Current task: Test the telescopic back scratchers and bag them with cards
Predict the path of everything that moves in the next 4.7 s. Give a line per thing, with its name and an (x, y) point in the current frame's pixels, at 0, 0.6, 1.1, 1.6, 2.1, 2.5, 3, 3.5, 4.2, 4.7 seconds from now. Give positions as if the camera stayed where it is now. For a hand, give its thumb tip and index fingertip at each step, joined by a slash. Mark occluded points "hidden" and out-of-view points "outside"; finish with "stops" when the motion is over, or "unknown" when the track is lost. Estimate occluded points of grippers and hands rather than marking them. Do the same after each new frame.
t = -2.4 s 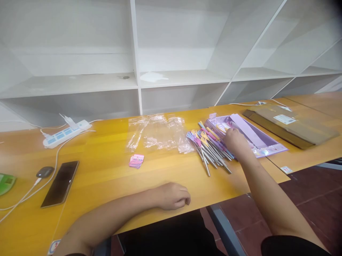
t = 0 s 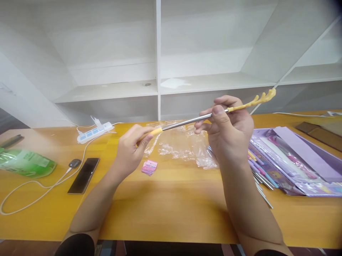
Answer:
yellow telescopic back scratcher: (203, 117) (197, 120) (197, 123) (177, 120) (173, 125) (170, 129) (168, 132) (163, 130) (160, 136) (157, 134)
left hand: (152, 135)/(157, 131) (148, 132)/(153, 129) (148, 135)/(155, 130) (139, 130)/(146, 124) (142, 134)/(151, 128) (150, 136)/(156, 132) (153, 138)/(160, 134) (146, 135)/(151, 132) (153, 138)/(155, 134) (143, 132)/(145, 132)
right hand: (212, 106)/(215, 103) (205, 111)/(209, 111) (205, 118)/(210, 119) (219, 104)/(211, 100) (213, 110)/(202, 108) (205, 116)/(197, 116) (194, 121)/(189, 121) (177, 137)/(177, 125) (174, 135)/(174, 137) (179, 130)/(180, 135)

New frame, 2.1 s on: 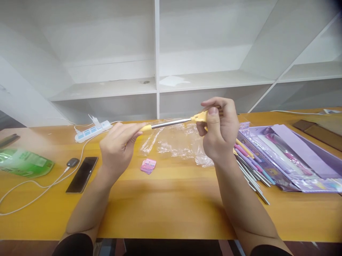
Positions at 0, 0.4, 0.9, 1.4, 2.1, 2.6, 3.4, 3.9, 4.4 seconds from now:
yellow telescopic back scratcher: (172, 123) (169, 127) (167, 130) (162, 129) (158, 135) (155, 132) (156, 121) (159, 117) (162, 113)
left hand: (140, 132)/(149, 126) (148, 135)/(155, 130) (152, 136)/(158, 132) (144, 134)/(150, 130) (151, 136)/(153, 133) (142, 131)/(143, 131) (120, 124)/(124, 124) (117, 121)/(118, 122) (107, 118)/(109, 119)
right hand: (212, 107)/(201, 106) (204, 113)/(196, 114) (193, 119)/(188, 119) (176, 135)/(176, 123) (173, 133)/(172, 135) (178, 129)/(179, 134) (199, 117)/(200, 120) (210, 112)/(210, 117) (222, 106)/(225, 109)

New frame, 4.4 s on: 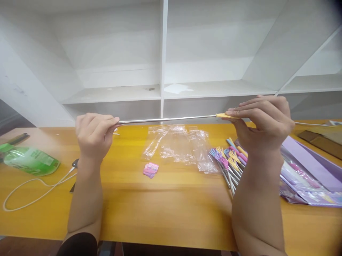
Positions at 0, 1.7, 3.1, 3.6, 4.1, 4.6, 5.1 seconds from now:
yellow telescopic back scratcher: (168, 119) (189, 114) (174, 113) (173, 113) (173, 117) (173, 118) (169, 124)
left hand: (117, 122)/(119, 123) (101, 118)/(100, 118) (107, 120)/(99, 118) (104, 120)/(97, 120) (124, 123)/(121, 124) (122, 123)/(119, 124) (141, 130)/(136, 129)
right hand: (225, 115)/(228, 117) (283, 104)/(285, 110) (244, 107)/(245, 109) (243, 108)/(243, 110) (222, 114)/(219, 117) (224, 115)/(222, 117) (201, 122)/(199, 124)

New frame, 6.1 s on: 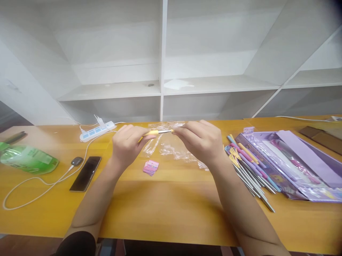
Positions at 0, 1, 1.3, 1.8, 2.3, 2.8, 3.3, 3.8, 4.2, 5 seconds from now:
yellow telescopic back scratcher: (165, 132) (163, 133) (162, 133) (162, 128) (169, 115) (172, 112) (177, 109) (184, 108) (187, 107) (176, 109)
left hand: (155, 135)/(150, 134) (155, 136)/(157, 134) (154, 135)/(156, 134) (146, 130)/(148, 130) (121, 121)/(128, 117) (111, 117)/(120, 115) (104, 113)/(109, 113) (93, 112)/(96, 112) (95, 115)/(92, 111) (101, 115)/(105, 113)
right hand: (176, 129)/(178, 133) (176, 133)/(174, 135) (174, 132)/(176, 135) (183, 125)/(183, 129) (217, 112)/(218, 114) (230, 108)/(235, 111) (245, 103)/(252, 106) (270, 98)/(279, 106) (280, 101)/(284, 97) (249, 100)/(246, 101)

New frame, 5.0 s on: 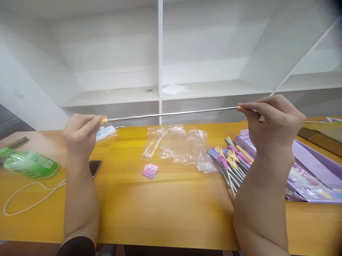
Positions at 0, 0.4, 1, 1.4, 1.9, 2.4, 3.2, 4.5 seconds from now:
yellow telescopic back scratcher: (173, 114) (174, 113) (166, 119) (166, 123) (165, 126) (163, 135) (173, 131) (201, 131)
left hand: (102, 121)/(106, 119) (104, 121)/(107, 120) (118, 124)/(123, 123) (125, 128)/(131, 128) (135, 130)/(141, 130) (150, 138)/(154, 137) (166, 148)/(165, 150) (170, 162)/(174, 166)
right hand: (240, 105)/(238, 106) (243, 106)/(241, 106) (214, 112)/(206, 116) (206, 118)/(196, 121) (199, 122)/(188, 125) (178, 133)/(170, 137) (161, 132)/(163, 141) (178, 135)/(177, 138)

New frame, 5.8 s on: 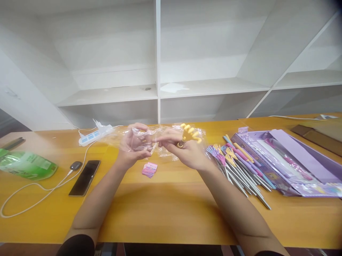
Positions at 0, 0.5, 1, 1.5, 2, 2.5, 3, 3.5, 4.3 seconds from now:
yellow telescopic back scratcher: (185, 139) (176, 133) (181, 137) (176, 135) (171, 135) (166, 136) (156, 133) (152, 133) (156, 127)
clear plastic bag: (131, 138) (126, 139) (128, 138) (139, 137) (138, 136) (140, 136) (136, 130) (135, 129) (132, 121)
left hand: (151, 156)/(145, 132) (146, 149)/(138, 133) (146, 147)/(140, 131) (152, 137)/(156, 124) (146, 129)/(146, 123) (152, 133)/(151, 128) (142, 128)/(139, 125) (146, 130)/(145, 128) (133, 122)/(132, 116)
right hand: (163, 142)/(153, 146) (182, 131)/(178, 144) (184, 135)/(186, 144) (177, 136)/(177, 138) (172, 136)/(175, 137) (165, 139)/(178, 135) (173, 139)/(178, 140) (172, 136)/(175, 136) (177, 127)/(176, 127)

